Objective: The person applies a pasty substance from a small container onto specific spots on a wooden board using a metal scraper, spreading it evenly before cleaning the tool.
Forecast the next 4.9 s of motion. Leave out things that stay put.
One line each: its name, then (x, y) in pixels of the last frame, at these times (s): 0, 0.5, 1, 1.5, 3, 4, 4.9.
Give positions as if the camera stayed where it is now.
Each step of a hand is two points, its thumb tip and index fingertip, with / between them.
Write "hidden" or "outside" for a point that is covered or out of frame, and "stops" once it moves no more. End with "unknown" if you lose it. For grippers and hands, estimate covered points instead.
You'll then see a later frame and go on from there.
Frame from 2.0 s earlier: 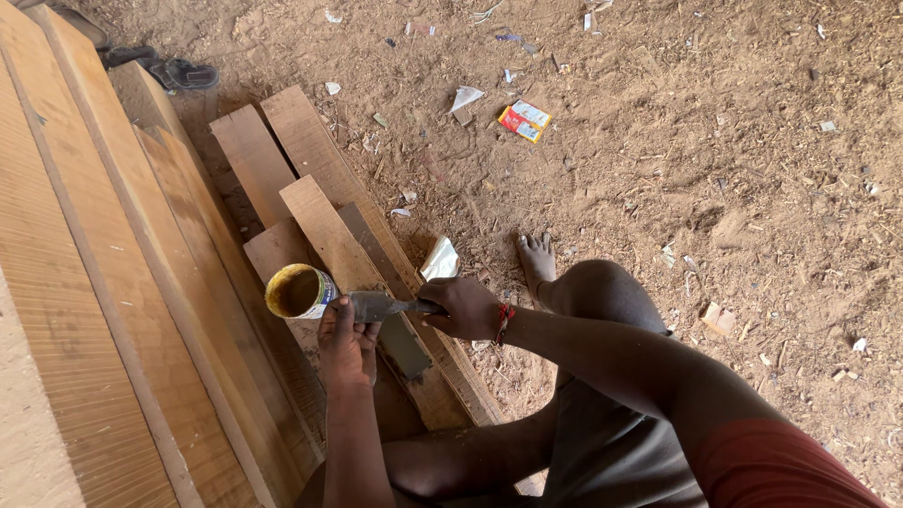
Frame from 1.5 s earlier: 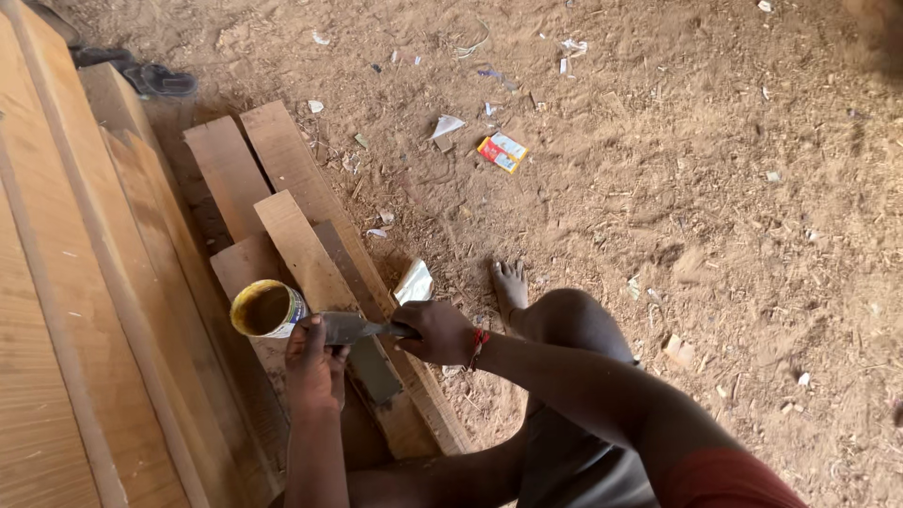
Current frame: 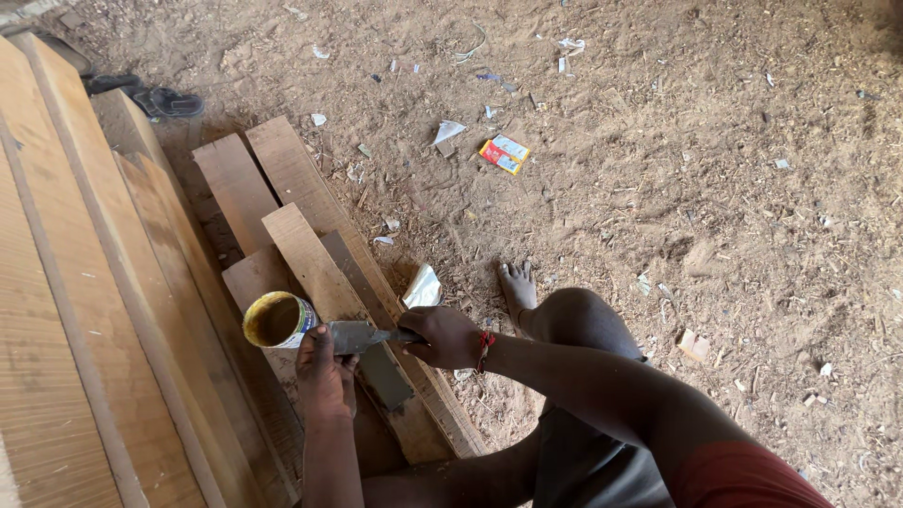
wide metal chisel with wooden handle: (387, 336) (385, 335) (386, 335) (390, 328) (397, 342) (285, 323) (349, 290)
left hand: (321, 331)/(328, 331) (319, 326)/(327, 328) (322, 328)/(328, 324) (341, 333)/(346, 328) (336, 336)/(335, 326) (266, 346)/(265, 341) (259, 355)/(266, 346)
right hand: (407, 350)/(408, 335) (406, 348)/(407, 333) (405, 351)/(405, 334) (400, 337)/(392, 322) (401, 357)/(408, 349) (285, 328)/(288, 312) (379, 284)/(373, 279)

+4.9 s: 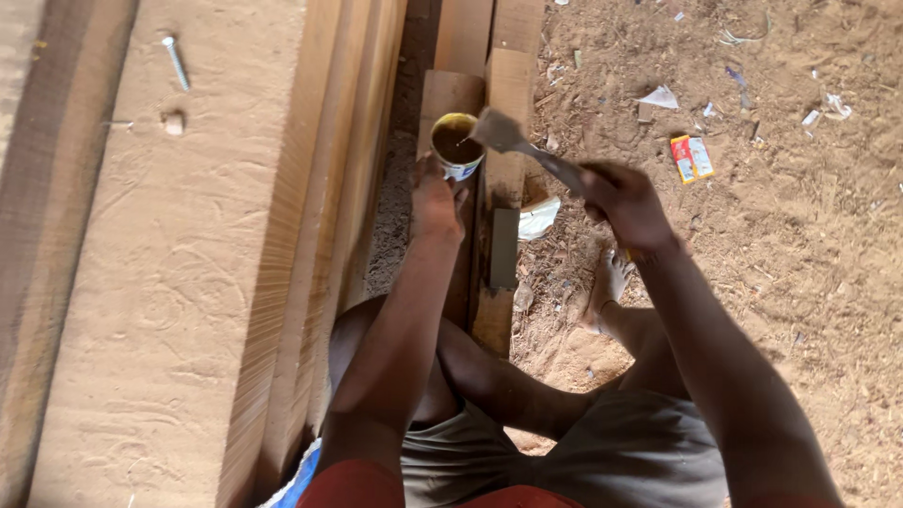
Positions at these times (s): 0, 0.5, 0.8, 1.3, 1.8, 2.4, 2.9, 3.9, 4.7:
wide metal chisel with wooden handle: (553, 165) (539, 251) (532, 250) (533, 246) (539, 232) (542, 234) (544, 252) (533, 269) (540, 272)
left hand: (432, 156)/(430, 154) (470, 184)/(465, 189) (478, 247)/(468, 256) (501, 245)/(486, 247) (492, 217)/(482, 226) (501, 222)/(483, 234) (496, 229)/(489, 230) (495, 248)/(476, 249) (504, 252)/(489, 256)
right hand: (588, 181)/(578, 173) (563, 252)/(559, 246) (551, 260)/(556, 246) (539, 244)/(542, 248) (548, 233)/(550, 240) (553, 248)/(553, 251) (552, 258)/(555, 264) (539, 265)/(543, 266) (544, 274)/(543, 272)

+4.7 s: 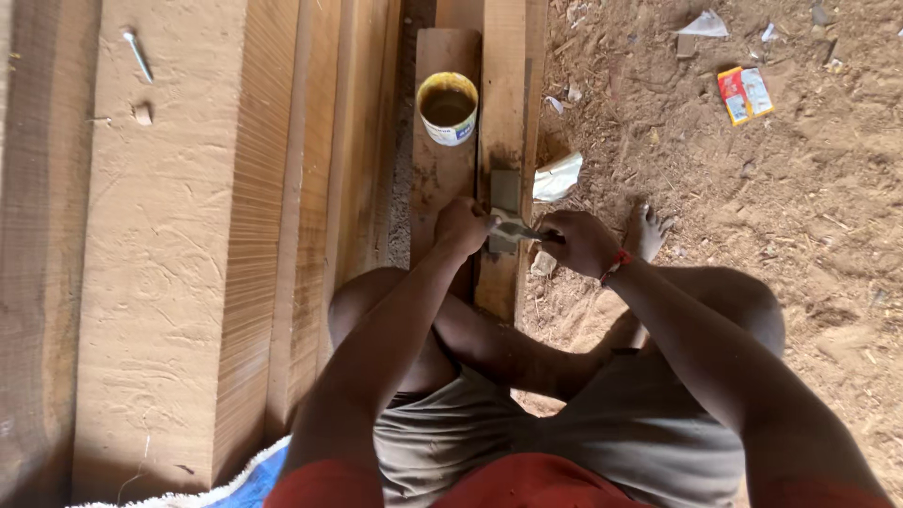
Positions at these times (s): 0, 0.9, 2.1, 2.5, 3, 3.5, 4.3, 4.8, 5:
wide metal chisel with wooden handle: (538, 236) (524, 216) (530, 245) (523, 235) (527, 211) (526, 201) (523, 202) (521, 237) (526, 211)
left hand: (498, 217)/(485, 223) (480, 203)/(463, 197) (494, 218)/(465, 202) (484, 210)/(457, 194) (483, 194)/(455, 177) (487, 180)/(455, 164) (483, 182)/(458, 177) (477, 202)/(451, 186) (488, 183)/(453, 167)
right hand: (542, 237)/(542, 236) (525, 220)/(530, 216) (532, 244)/(535, 241) (532, 235)/(524, 227) (532, 221)/(517, 207) (524, 211)/(532, 212) (526, 218)/(524, 201) (519, 244)/(509, 230) (526, 238)/(527, 236)

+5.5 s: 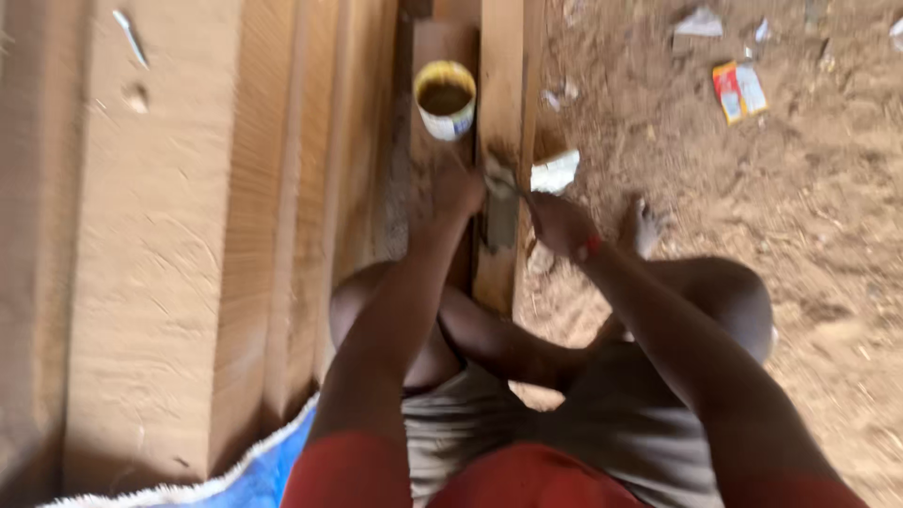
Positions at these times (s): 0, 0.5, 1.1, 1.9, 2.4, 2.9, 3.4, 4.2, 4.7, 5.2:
wide metal chisel with wooden handle: (526, 196) (531, 199) (528, 207) (535, 207) (530, 205) (533, 190) (531, 174) (533, 200) (532, 190) (532, 172)
left hand: (486, 173)/(455, 165) (485, 174)/(461, 170) (482, 189)/(492, 199) (486, 192)/(479, 202) (488, 187)/(480, 192) (491, 176)/(480, 179) (487, 168)/(478, 172) (494, 194)/(478, 192) (487, 181)/(468, 165) (489, 159)/(455, 138)
right hand: (539, 217)/(527, 192) (544, 219)/(522, 195) (543, 213)/(517, 201) (544, 213)/(540, 209) (534, 211)/(532, 207) (546, 195)/(524, 181) (535, 183)/(528, 178) (542, 204)/(530, 202) (539, 197)/(531, 191) (546, 185)/(518, 171)

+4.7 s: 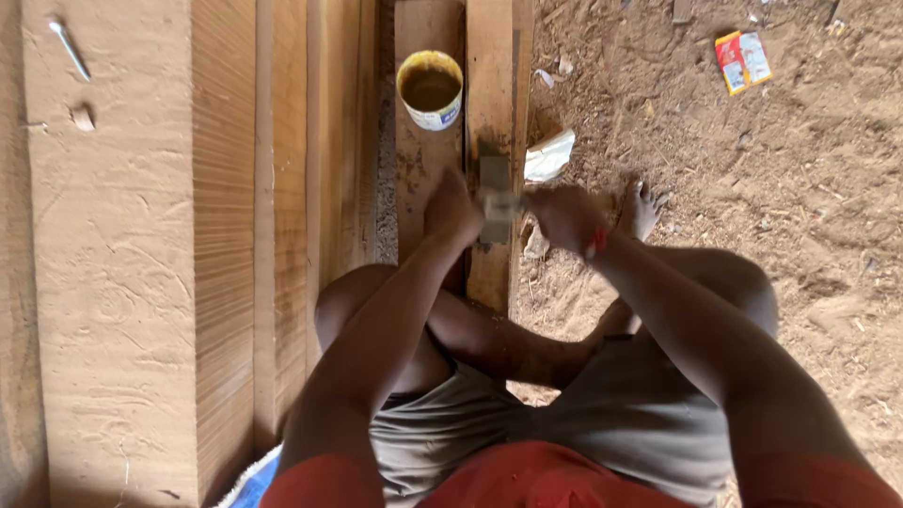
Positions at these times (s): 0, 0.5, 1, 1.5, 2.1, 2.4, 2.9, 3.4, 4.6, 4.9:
wide metal chisel with wooden handle: (528, 202) (527, 182) (524, 176) (519, 185) (530, 223) (529, 182) (521, 192) (513, 212) (528, 184) (532, 195)
left hand: (481, 195)/(460, 178) (482, 171)/(446, 148) (475, 167)/(441, 152) (473, 172)/(439, 151) (482, 217)/(456, 200) (480, 171)/(448, 160) (474, 178)/(445, 163) (468, 201)/(437, 185) (483, 162)/(447, 146) (485, 179)/(457, 167)
right hand: (535, 207)/(527, 200) (542, 195)/(512, 180) (532, 188)/(520, 179) (532, 199)/(514, 186) (544, 220)/(510, 209) (537, 186)/(515, 171) (535, 206)/(507, 187) (520, 219)/(495, 196) (539, 187)/(522, 176) (544, 202)/(523, 193)

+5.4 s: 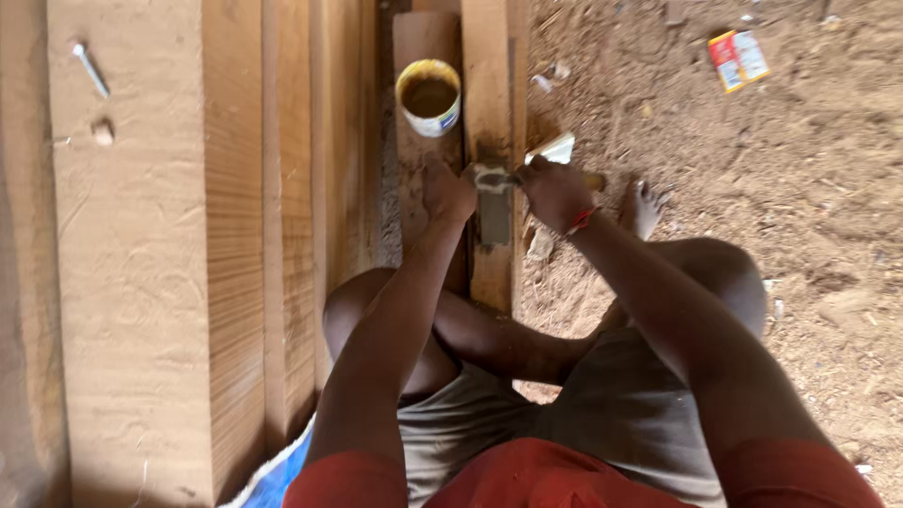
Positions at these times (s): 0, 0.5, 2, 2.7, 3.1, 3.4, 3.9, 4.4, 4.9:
wide metal chisel with wooden handle: (523, 179) (519, 182) (517, 196) (524, 190) (532, 182) (540, 201) (533, 194) stops
left hand: (471, 170)/(434, 157) (471, 167)/(451, 163) (469, 180)/(443, 172) (475, 172)/(439, 154) (484, 162)/(448, 152) (493, 176)/(456, 161) (488, 186)/(436, 161) (488, 186)/(439, 164) (487, 184)/(443, 158)
right hand: (524, 187)/(508, 176) (528, 192)/(510, 179) (525, 192)/(508, 186) (522, 196)/(512, 188) (540, 197)/(529, 187) (550, 210)/(543, 197) (538, 205)/(526, 192) (530, 208)/(522, 204) (535, 210)/(520, 199)

